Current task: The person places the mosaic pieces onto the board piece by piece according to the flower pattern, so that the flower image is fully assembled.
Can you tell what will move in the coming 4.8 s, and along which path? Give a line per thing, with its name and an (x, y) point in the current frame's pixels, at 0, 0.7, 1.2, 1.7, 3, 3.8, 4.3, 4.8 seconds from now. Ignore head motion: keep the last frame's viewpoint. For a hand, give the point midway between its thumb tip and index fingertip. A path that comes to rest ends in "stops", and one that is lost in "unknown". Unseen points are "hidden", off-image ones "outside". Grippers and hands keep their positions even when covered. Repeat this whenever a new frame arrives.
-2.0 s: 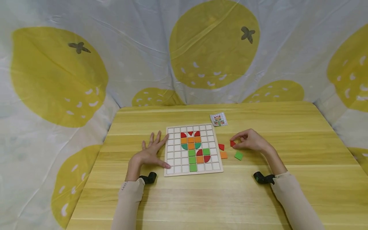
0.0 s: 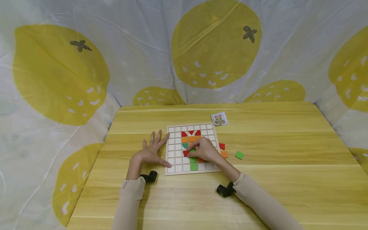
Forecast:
orange square tile: (224, 154) (224, 154) (224, 154) (224, 154) (227, 150) (189, 159) stops
right hand: (183, 155) (182, 155) (183, 154) (205, 144) (225, 152) (186, 161) (184, 161) (182, 162)

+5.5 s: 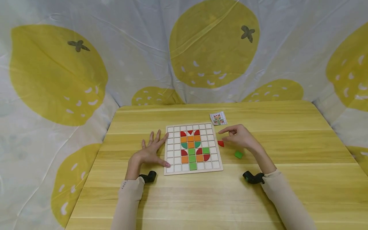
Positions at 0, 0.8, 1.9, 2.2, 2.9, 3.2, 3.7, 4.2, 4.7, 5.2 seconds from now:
green square tile: (239, 155) (238, 154) (230, 142) (219, 139) (179, 153) stops
right hand: (217, 137) (234, 153) (228, 143) (216, 141) (175, 155) (174, 155) (173, 154) (173, 154) (174, 151) (204, 139)

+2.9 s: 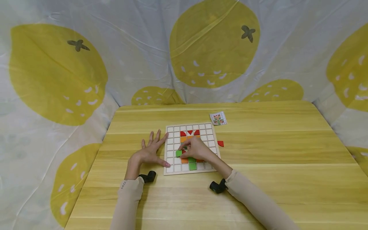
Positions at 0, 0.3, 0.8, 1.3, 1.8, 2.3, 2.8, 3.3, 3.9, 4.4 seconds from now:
red quarter-circle tile: (221, 143) (221, 143) (221, 143) (221, 143) (221, 143) (221, 143) (221, 143) (222, 142) (203, 147) (181, 160)
right hand: (175, 155) (174, 155) (173, 154) (173, 154) (174, 151) (204, 139) (220, 144) (220, 144) (201, 149) (178, 162)

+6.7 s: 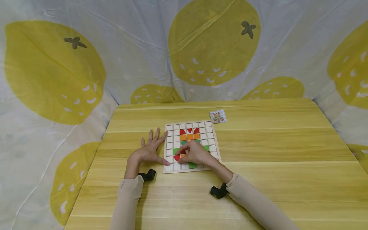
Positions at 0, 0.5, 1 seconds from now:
right hand: (173, 160) (174, 160) (185, 149)

